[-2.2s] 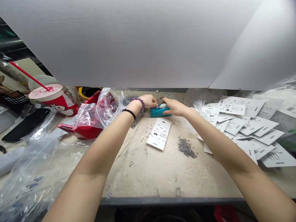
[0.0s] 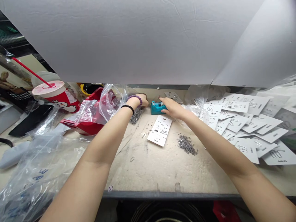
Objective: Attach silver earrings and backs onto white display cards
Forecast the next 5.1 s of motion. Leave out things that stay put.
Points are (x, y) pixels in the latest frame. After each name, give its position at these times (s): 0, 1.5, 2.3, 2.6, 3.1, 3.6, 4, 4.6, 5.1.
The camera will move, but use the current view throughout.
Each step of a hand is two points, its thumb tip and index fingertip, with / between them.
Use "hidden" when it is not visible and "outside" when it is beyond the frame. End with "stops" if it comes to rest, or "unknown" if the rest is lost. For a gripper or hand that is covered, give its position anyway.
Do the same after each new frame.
white earring display card: (160, 131) (177, 123) (172, 134) (167, 136) (166, 137) (168, 133) (167, 134) (167, 141) (168, 138)
clear tape strip: (149, 104) (174, 125) hidden hidden hidden hidden hidden hidden hidden
left hand: (148, 107)/(147, 104) (173, 131)/(171, 120) (172, 131)/(171, 128) (170, 132)/(170, 128) (169, 133)/(169, 130) (167, 132)/(169, 127) (168, 131)/(170, 126) (167, 134)/(171, 129) (169, 134)/(171, 128)
right hand: (162, 110)/(157, 99) (182, 122)/(192, 102) (194, 122)/(187, 116) (178, 127)/(177, 129) (175, 129)/(174, 132) (177, 125)/(180, 117) (174, 129)/(172, 123) (171, 132)/(167, 124) (176, 128)/(172, 121)

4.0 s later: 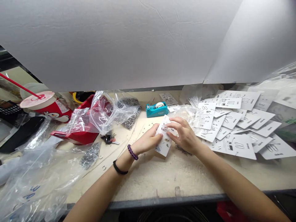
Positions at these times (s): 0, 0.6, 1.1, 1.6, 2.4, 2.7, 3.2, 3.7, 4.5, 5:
white earring display card: (164, 137) (164, 144) (165, 141) (166, 138) (166, 138) (166, 138) (166, 138) (164, 143) (164, 145) (164, 145)
left hand: (163, 134)/(165, 129) (163, 137)/(167, 132) (165, 137)/(167, 131) (165, 136)/(167, 130) (168, 134)/(166, 134) (167, 135)/(165, 135) (163, 137)/(166, 133) (162, 137)/(167, 132) (169, 139)/(169, 134) (168, 139)/(168, 135)
right hand: (169, 131)/(167, 126) (167, 134)/(162, 127) (171, 131)/(166, 124) (171, 129)/(172, 119) (173, 127)/(173, 116) (174, 128)/(173, 116) (173, 126)/(171, 128) (170, 133)/(170, 136) (170, 136)/(170, 138) (170, 137)/(174, 141)

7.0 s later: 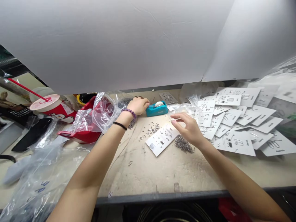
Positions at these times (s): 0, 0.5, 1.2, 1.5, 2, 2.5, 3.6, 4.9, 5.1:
white earring display card: (162, 139) (163, 139) (161, 140) (160, 140) (160, 140) (161, 139) (160, 143) (159, 119) (159, 121)
clear tape strip: hidden hidden (150, 105) (148, 107) (146, 107) (148, 107) (162, 133) hidden hidden
left hand: (149, 103)/(149, 104) (153, 105)/(147, 106) (149, 104)/(145, 107) (147, 107)/(143, 109) (146, 107)/(144, 110) (148, 107)/(147, 110) (156, 133)/(160, 137) (160, 131)/(156, 122) (162, 134)/(158, 125)
right hand: (173, 121)/(170, 117) (172, 125)/(168, 121) (168, 133)/(163, 129) (167, 134)/(163, 130) (166, 137)/(162, 133) (168, 128)/(165, 125) (165, 135)/(165, 135) (164, 134)/(165, 136) (164, 131)/(166, 134)

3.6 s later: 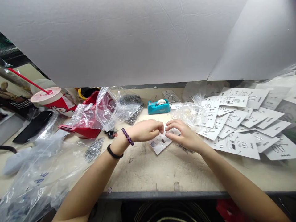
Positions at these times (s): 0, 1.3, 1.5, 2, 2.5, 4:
white earring display card: (161, 141) (162, 116) (162, 119) (163, 121) stops
left hand: (158, 131)/(162, 135) (162, 129)/(158, 119) (164, 132)/(160, 122) (166, 132)/(161, 124) stops

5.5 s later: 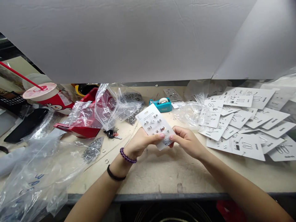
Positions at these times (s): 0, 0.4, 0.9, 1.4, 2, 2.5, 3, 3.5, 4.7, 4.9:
white earring display card: (155, 126) (156, 127) (158, 122) (157, 127) (295, 88) (197, 94) (212, 112) stops
white earring display card: (218, 128) (218, 128) (218, 128) (218, 128) (218, 128) (218, 128) (218, 128) (218, 130) (161, 112) (157, 116)
left hand: (166, 135)/(168, 131) (166, 134)/(168, 132) (158, 129)/(162, 126) (162, 132)/(162, 127) (160, 124)/(159, 122) (164, 129)/(165, 129) (168, 137)/(170, 136) (169, 139)/(171, 138) (160, 124)/(159, 115) (158, 122)/(159, 119)
right hand: (169, 136)/(169, 140) (168, 137)/(170, 142) (168, 133)/(168, 136) (170, 131)/(168, 135) outside (208, 97)/(201, 98) (213, 117)/(211, 104) (220, 136)/(214, 135) (162, 133)/(161, 135) (163, 130)/(162, 135)

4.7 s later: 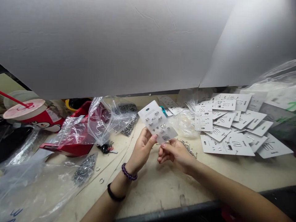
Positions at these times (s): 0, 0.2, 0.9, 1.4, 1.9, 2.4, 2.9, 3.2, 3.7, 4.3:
white earring display card: (158, 123) (154, 126) (158, 135) (180, 125) (186, 124) (181, 129) (179, 132) (178, 131) (175, 135) (169, 153)
clear tape strip: hidden hidden hidden hidden hidden (151, 109) (148, 111) (145, 113) (143, 110) (164, 139)
left hand: (157, 134)/(155, 125) (155, 133)/(156, 129) (157, 135)/(160, 134) (148, 114)/(151, 113) (156, 112)/(150, 113) (150, 109)/(148, 110) (147, 111)/(145, 114) (146, 114)/(144, 115) (147, 108)/(143, 111) (164, 139)/(165, 141)
right hand: (160, 143)/(159, 145) (161, 139)/(160, 145) (166, 142)/(163, 141) (183, 130)/(180, 126) (188, 129)/(184, 126) (185, 133)/(179, 129) (182, 135)/(177, 131) (183, 135)/(177, 132) (179, 137)/(175, 133) (175, 140)/(170, 138)

